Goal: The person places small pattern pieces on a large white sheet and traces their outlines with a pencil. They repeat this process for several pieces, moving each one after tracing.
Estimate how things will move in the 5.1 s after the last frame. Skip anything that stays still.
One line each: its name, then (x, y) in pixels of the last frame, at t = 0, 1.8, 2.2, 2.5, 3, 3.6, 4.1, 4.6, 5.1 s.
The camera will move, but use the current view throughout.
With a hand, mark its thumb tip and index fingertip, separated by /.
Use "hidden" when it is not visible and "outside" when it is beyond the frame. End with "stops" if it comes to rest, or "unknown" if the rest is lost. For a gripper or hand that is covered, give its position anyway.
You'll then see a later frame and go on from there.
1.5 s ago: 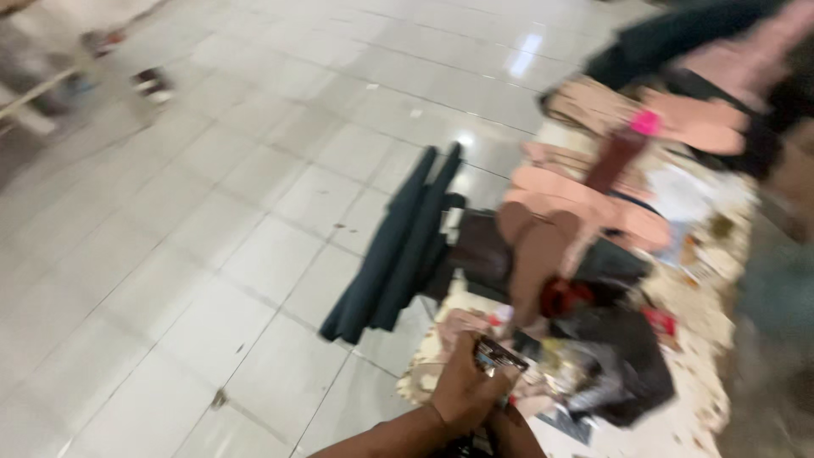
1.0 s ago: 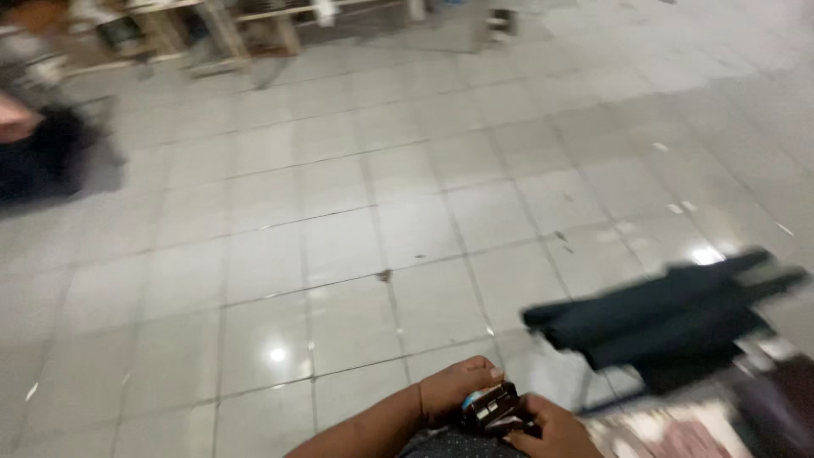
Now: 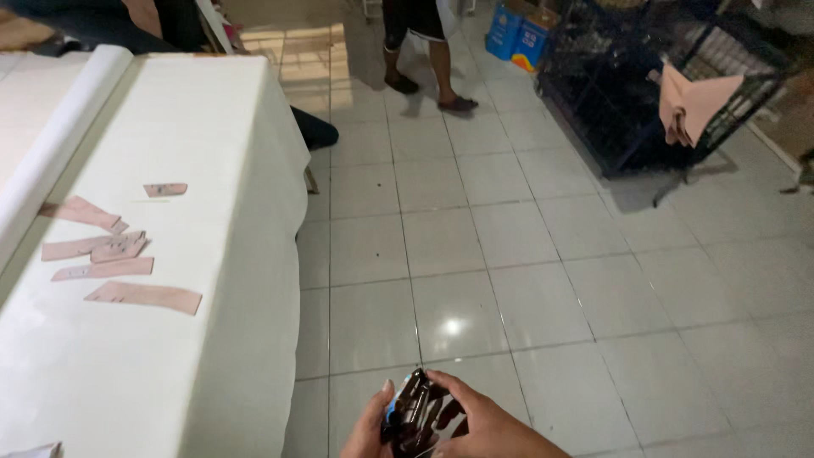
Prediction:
thin yellow pencil: (151, 201) (151, 201) (151, 201) (151, 201) (151, 201) (169, 161) (182, 131) (209, 159) hidden
left hand: (391, 379)/(421, 381) (423, 206)/(415, 219) (236, 189)/(209, 201) (196, 211)/(161, 218) (217, 225)/(187, 230) (228, 232)/(196, 241) (220, 216)/(183, 219) (220, 215)/(188, 219) (210, 218)/(181, 222)
right hand: (439, 451)/(431, 379) (604, 103)/(620, 99) unknown

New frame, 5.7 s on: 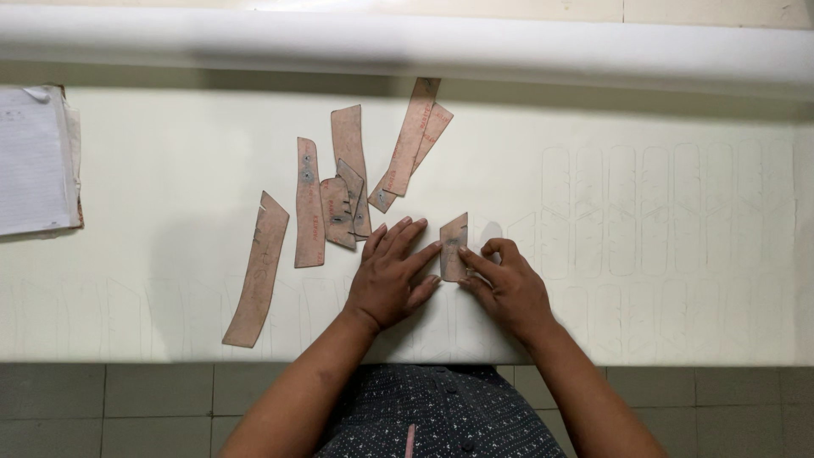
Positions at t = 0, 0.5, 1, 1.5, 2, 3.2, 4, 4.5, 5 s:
small notched brown pattern piece: (454, 248) (453, 248) (453, 248) (451, 249) (453, 246) (425, 282) (410, 265) (417, 253) (414, 247)
thin yellow pencil: hidden hidden hidden hidden hidden hidden (445, 289) (447, 276) (451, 270)
left hand: (437, 280)/(439, 243) (440, 276)/(437, 243) (437, 282)/(436, 247) (435, 287)/(430, 254) (434, 284)/(431, 248) (406, 273)/(409, 251) (399, 297)/(406, 252) (415, 287)/(410, 246) (415, 285)/(409, 252)
right hand: (462, 283)/(461, 251) (480, 265)/(470, 246) (466, 283)/(464, 249) (460, 290)/(456, 269) (465, 281)/(469, 264) (459, 292)/(465, 277) (441, 296)/(438, 272) (436, 282)/(438, 258) (432, 276)/(438, 254)

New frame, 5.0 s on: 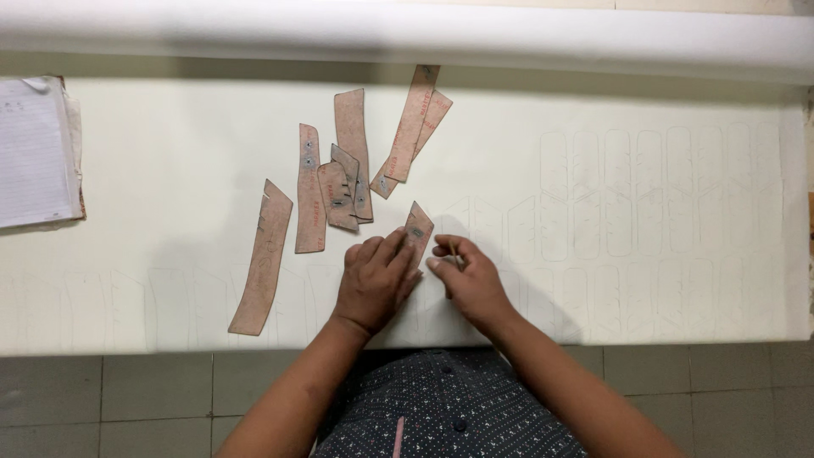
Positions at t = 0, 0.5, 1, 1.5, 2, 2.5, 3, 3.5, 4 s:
small notched brown pattern piece: (417, 232) (417, 222) (420, 242) (516, 184) (510, 183) stops
thin yellow pencil: (454, 253) (498, 234) hidden hidden hidden hidden hidden hidden hidden
left hand: (417, 273)/(410, 240) (409, 259)/(416, 235) (399, 250)/(398, 222) (479, 198)/(493, 166) (494, 204)/(501, 170) stops
right hand: (433, 263)/(439, 242) (489, 264)/(497, 238) (484, 261)/(488, 230) (523, 190)/(525, 192) (533, 198)/(524, 185) (532, 199)/(519, 189) (528, 203)/(517, 190) stops

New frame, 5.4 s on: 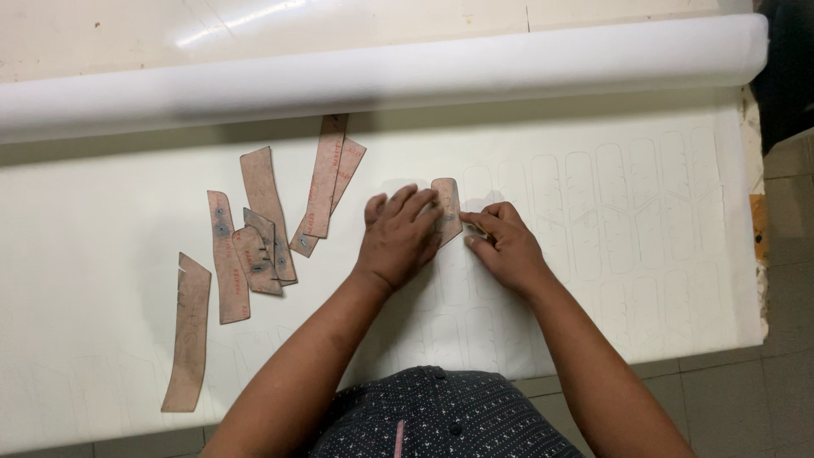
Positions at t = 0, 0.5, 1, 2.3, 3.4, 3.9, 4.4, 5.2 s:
small notched brown pattern piece: (446, 209) (451, 204) (453, 204) (452, 201) (452, 207) (451, 206) (428, 211) (418, 212)
thin yellow pencil: (472, 229) (454, 213) (452, 225) (459, 171) (459, 244) (470, 218) (480, 215) hidden
left hand: (434, 240)/(439, 214) (471, 264)/(451, 230) (473, 265)/(453, 228) (447, 240)/(459, 231) (441, 240)/(439, 237) (443, 242)/(440, 239) (409, 225)/(404, 193) (406, 236)/(404, 215)
right hand: (469, 238)/(463, 217) (451, 212)/(453, 212) (448, 222)/(451, 222) (452, 171)/(456, 171) (468, 242)/(467, 241) (477, 219)/(473, 218) (477, 221)/(462, 217) (451, 242)/(434, 219)

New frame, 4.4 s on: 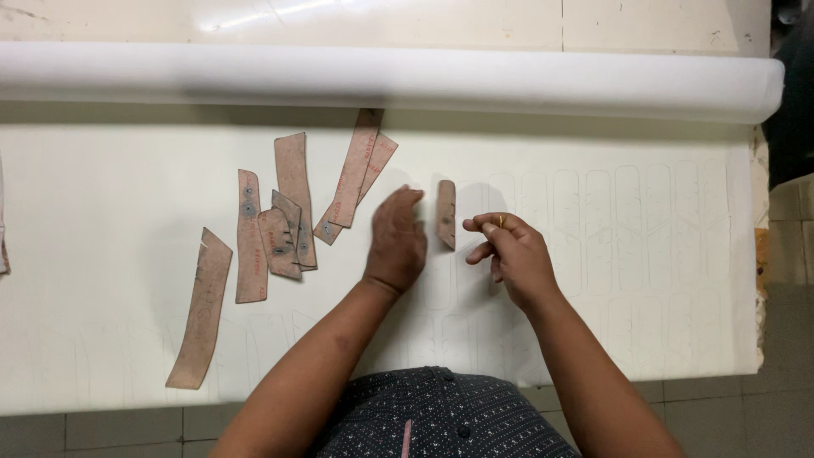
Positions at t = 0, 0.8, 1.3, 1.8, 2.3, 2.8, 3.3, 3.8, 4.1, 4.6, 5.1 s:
small notched brown pattern piece: (446, 214) (435, 214) (435, 213) (435, 214) (437, 213) (437, 209) (438, 198) (440, 209) stops
thin yellow pencil: (497, 223) hidden hidden hidden hidden hidden (432, 216) (437, 181) (453, 175) (463, 202) (466, 219)
left hand: (426, 225)/(425, 193) (421, 236)/(422, 215) (421, 236)/(421, 215) (421, 235)/(421, 214) (424, 236)/(424, 215) (435, 242)/(437, 227) (455, 259)/(437, 223) (449, 257)/(441, 218) (443, 256)/(443, 220) (438, 241)/(443, 237) (436, 236)/(438, 233)
right hand: (494, 228)/(479, 223) (465, 247)/(450, 222) (458, 250)/(449, 223) (459, 251)/(450, 222) (458, 253)/(450, 222) (460, 244)/(456, 221) (428, 214)/(432, 216) (434, 184)/(435, 180) (448, 179)/(450, 174) (460, 205)/(462, 203) (463, 223)/(462, 219)

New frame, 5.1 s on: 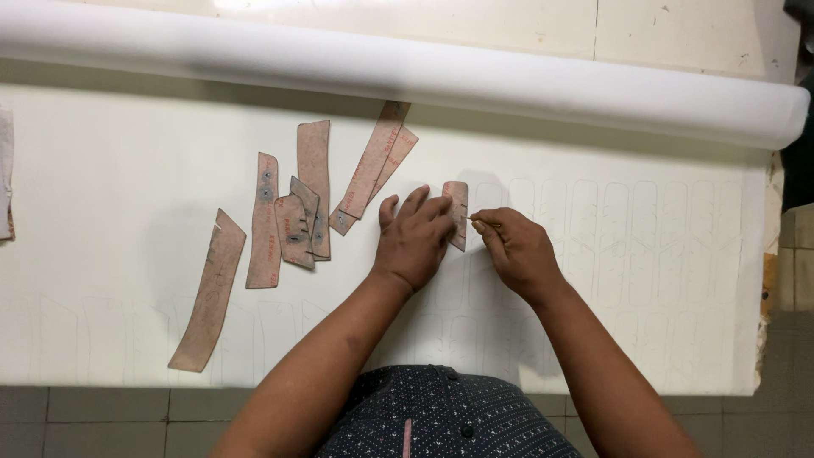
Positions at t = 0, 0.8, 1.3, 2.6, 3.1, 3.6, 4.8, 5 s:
small notched brown pattern piece: (455, 212) (456, 213) (454, 211) (423, 209) (421, 209) (420, 210) (422, 205) (424, 201)
thin yellow pencil: (481, 221) (479, 254) (457, 244) (472, 225) hidden hidden (422, 219) (414, 227)
left hand: (448, 236)/(450, 232) (444, 234)/(448, 228) (437, 228)/(446, 216) (388, 222)/(394, 206) (404, 238)/(407, 214) (404, 239)/(406, 217) (444, 263)/(432, 252) (443, 269)/(442, 271)
right hand: (479, 225)/(477, 221) (480, 259)/(479, 255) (457, 249)/(456, 243) (466, 232)/(452, 223) (453, 248)/(438, 219) (451, 249)/(436, 221) (415, 224)/(417, 222) (407, 230)/(413, 231)

